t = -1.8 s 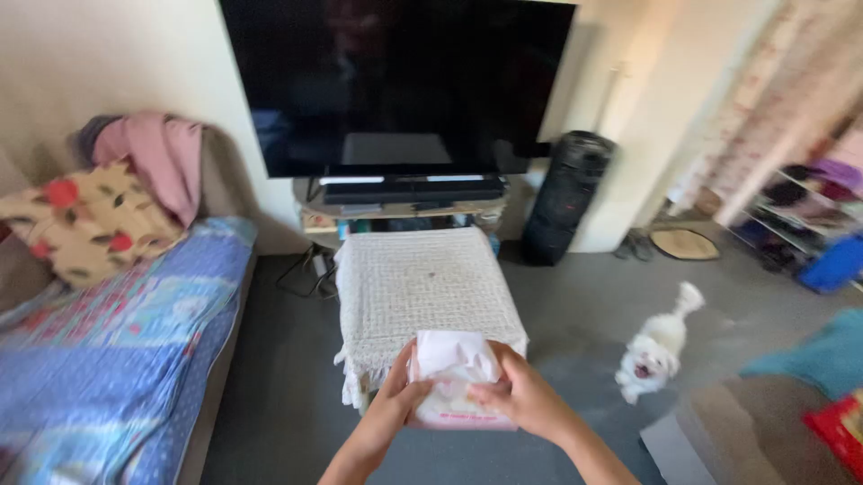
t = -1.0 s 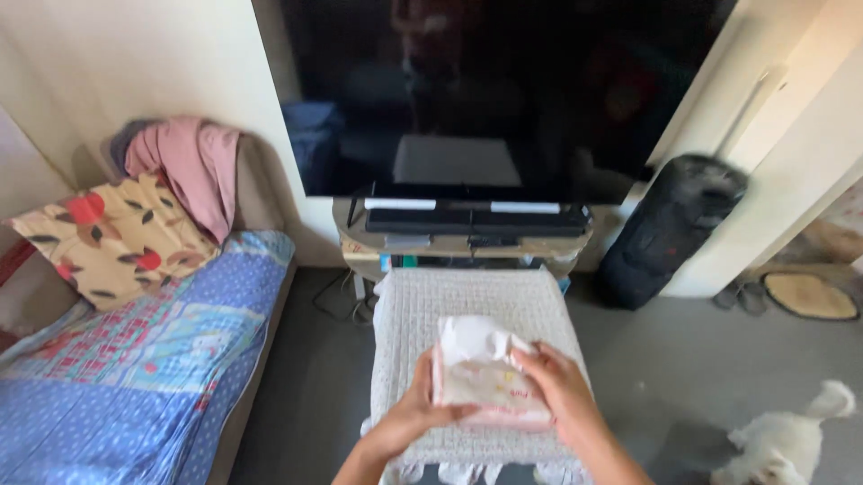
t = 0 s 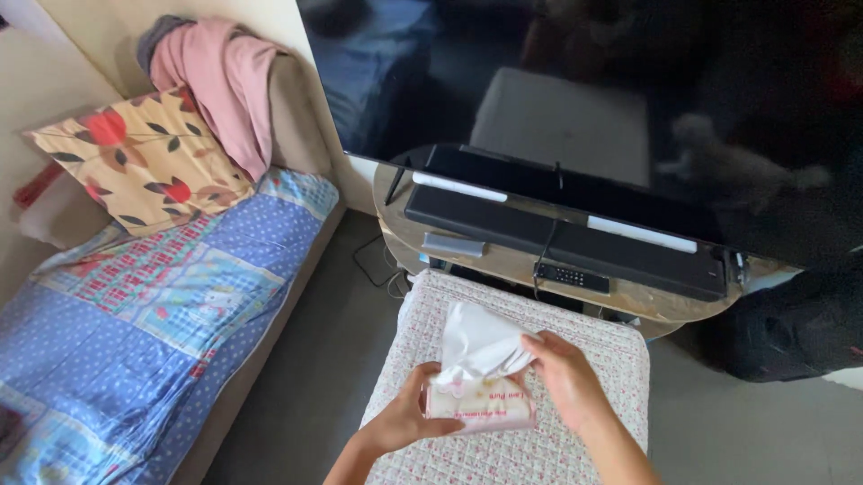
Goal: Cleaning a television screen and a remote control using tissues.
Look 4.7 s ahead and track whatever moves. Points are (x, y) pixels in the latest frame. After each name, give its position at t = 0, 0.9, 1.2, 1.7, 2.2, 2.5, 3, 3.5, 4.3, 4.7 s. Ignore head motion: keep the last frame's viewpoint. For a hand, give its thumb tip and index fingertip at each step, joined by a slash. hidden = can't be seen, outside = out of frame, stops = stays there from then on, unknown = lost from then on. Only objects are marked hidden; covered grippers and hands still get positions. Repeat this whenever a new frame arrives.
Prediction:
white tissue sheet: (483, 342) (487, 327) (383, 334) (287, 308) (324, 359) outside outside outside (833, 122) outside
left hand: (459, 429)/(441, 367) (436, 343)/(444, 333) (361, 327)/(374, 328) (282, 308)/(308, 300) (318, 345)/(344, 351) outside outside outside (837, 127)/(811, 127) outside
right hand: (523, 337)/(517, 349) (516, 321)/(506, 320) (400, 313)/(393, 312) (274, 305)/(279, 294) (342, 350)/(339, 338) outside outside outside outside outside

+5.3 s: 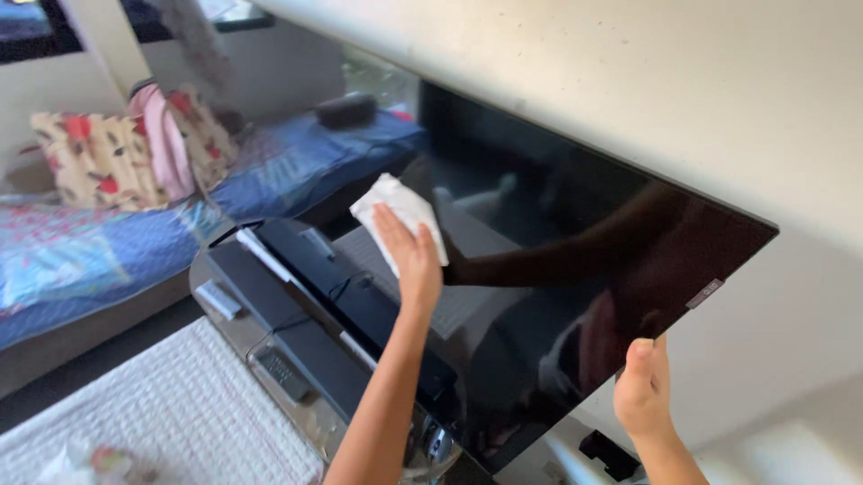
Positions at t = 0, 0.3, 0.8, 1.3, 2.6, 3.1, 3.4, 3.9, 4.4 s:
white tissue sheet: (399, 220) (396, 215) (385, 214) (483, 177) (335, 198) (577, 298) (521, 346) (713, 234) (454, 318)
left hand: (419, 224)/(379, 206) (404, 228)/(374, 217) (398, 219)/(367, 221) (497, 179)/(438, 156) (354, 208)/(347, 197) (611, 329)/(575, 279) (545, 361)/(497, 343) (761, 269)/(709, 202) (481, 328)/(466, 316)
right hand: (646, 345)/(630, 288) (665, 340)/(642, 362) (672, 347)/(659, 381) (653, 344)/(646, 381) (660, 362)/(641, 378) (751, 374)/(667, 286) (799, 404)/(711, 304) (816, 411)/(734, 314) (816, 427)/(733, 327)

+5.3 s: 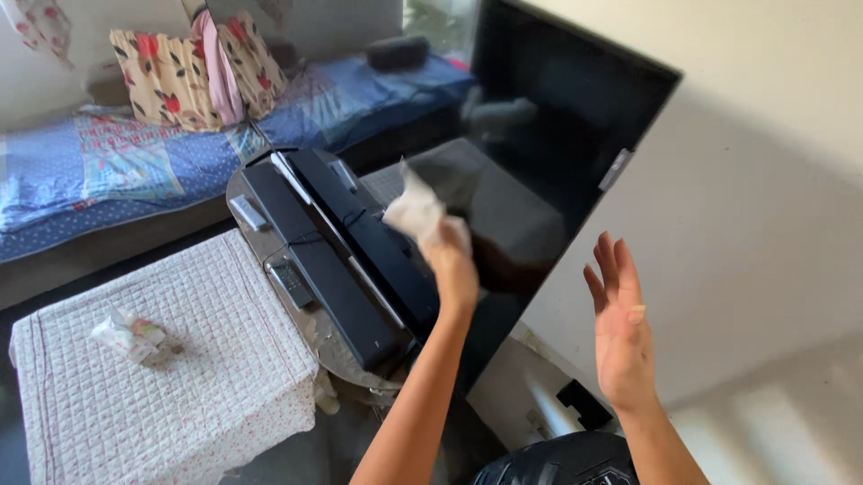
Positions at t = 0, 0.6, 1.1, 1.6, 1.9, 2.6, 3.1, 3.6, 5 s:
white tissue sheet: (423, 213) (425, 353) (434, 340) (500, 305) (451, 357) (414, 285) (387, 87) (355, 136) (367, 117)
left hand: (443, 225)/(447, 218) (435, 350)/(439, 358) (448, 344)/(464, 347) (523, 318)/(491, 284) (467, 361)/(465, 370) (435, 292)/(439, 292) (403, 99)/(406, 90) (370, 149)/(371, 140) (395, 154)/(387, 125)
right hand: (638, 312)/(619, 240) (593, 339)/(583, 289) (588, 357)/(578, 312) (595, 361)/(585, 317) (593, 372)/(582, 326) (540, 382)/(529, 382) (408, 341)/(401, 344) (384, 316)/(379, 323) (404, 319)/(394, 327)

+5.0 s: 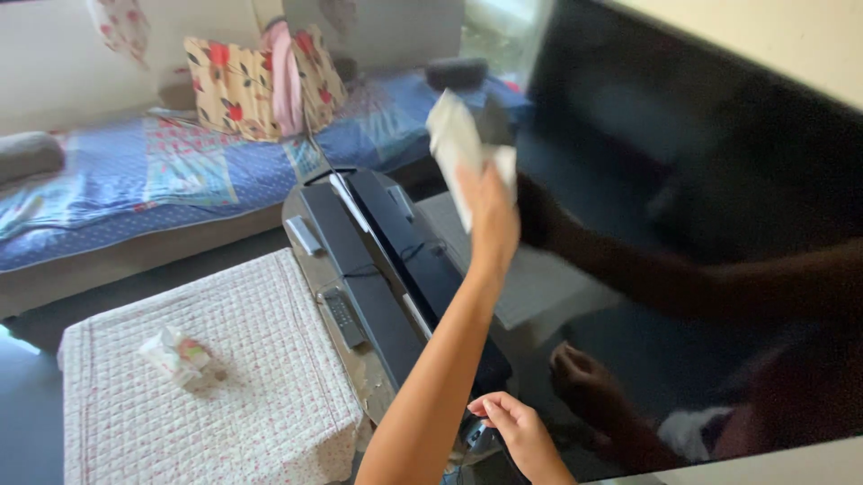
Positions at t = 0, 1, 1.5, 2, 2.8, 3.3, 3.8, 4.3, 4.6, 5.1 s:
white tissue sheet: (467, 151) (452, 106) (412, 232) (416, 303) (467, 66) (416, 148) (491, 106) (635, 145) (504, 96) (804, 202)
left hand: (493, 196)/(489, 162) (468, 131)/(457, 114) (424, 239)/(422, 237) (422, 305)/(429, 304) (482, 102)/(473, 81) (444, 168)/(440, 163) (518, 142)/(502, 114) (612, 183)/(602, 110) (504, 118)/(484, 69) (842, 307)/outside
right hand: (488, 401)/(472, 407) (486, 413)/(475, 420) (464, 404)/(458, 410) (464, 397)/(455, 402) (459, 388)/(451, 383) (461, 391)/(451, 394) (520, 357)/(507, 364) (483, 421)/(471, 424) (473, 408)/(461, 412) (471, 409)/(460, 404)

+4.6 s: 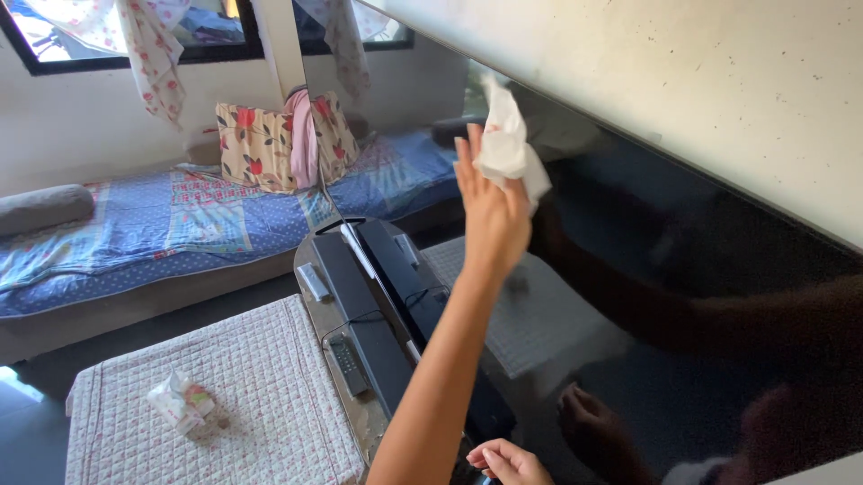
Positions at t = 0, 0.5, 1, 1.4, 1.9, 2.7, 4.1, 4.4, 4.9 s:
white tissue sheet: (508, 145) (790, 241) (578, 124) (493, 85) (417, 24) (364, 24) outside outside (293, 51)
left hand: (509, 165)/(490, 122) (838, 342)/outside (585, 155)/(576, 114) (495, 105)/(495, 72) (433, 77)/(433, 36) (365, 60)/(341, 13) (185, 77)/(172, 62) (195, 94)/(182, 80) (198, 111)/(187, 97)
right hand: (486, 453)/(473, 457) (484, 454)/(472, 449) (473, 432)/(462, 437) (471, 279)/(452, 285) (413, 50)/(412, 42) (379, 35)/(380, 38) outside outside (300, 72)/(300, 59)

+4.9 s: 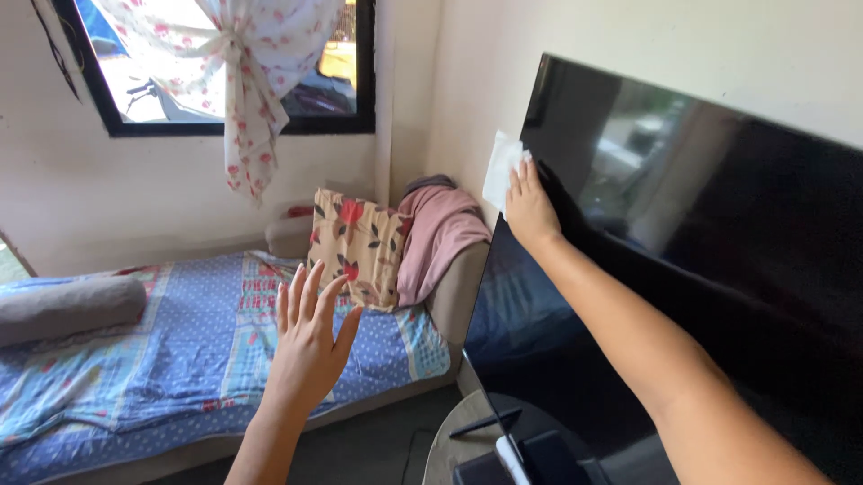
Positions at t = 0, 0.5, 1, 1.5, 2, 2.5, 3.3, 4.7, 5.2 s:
white tissue sheet: (504, 170) (490, 282) (542, 97) (515, 242) (589, 124) (558, 316) (645, 281) outside outside
left hand: (357, 314)/(339, 280) (355, 341)/(338, 310) (390, 330)/(374, 298) (404, 331)/(389, 299) (446, 323)/(430, 287) (489, 372)/(466, 329) outside/(517, 433) outside unknown
right hand: (510, 206)/(511, 181) (499, 306)/(504, 288) (543, 133)/(554, 118) (521, 273)/(530, 253) (589, 168)/(607, 153) (570, 350)/(580, 333) (659, 338)/(674, 300) outside outside

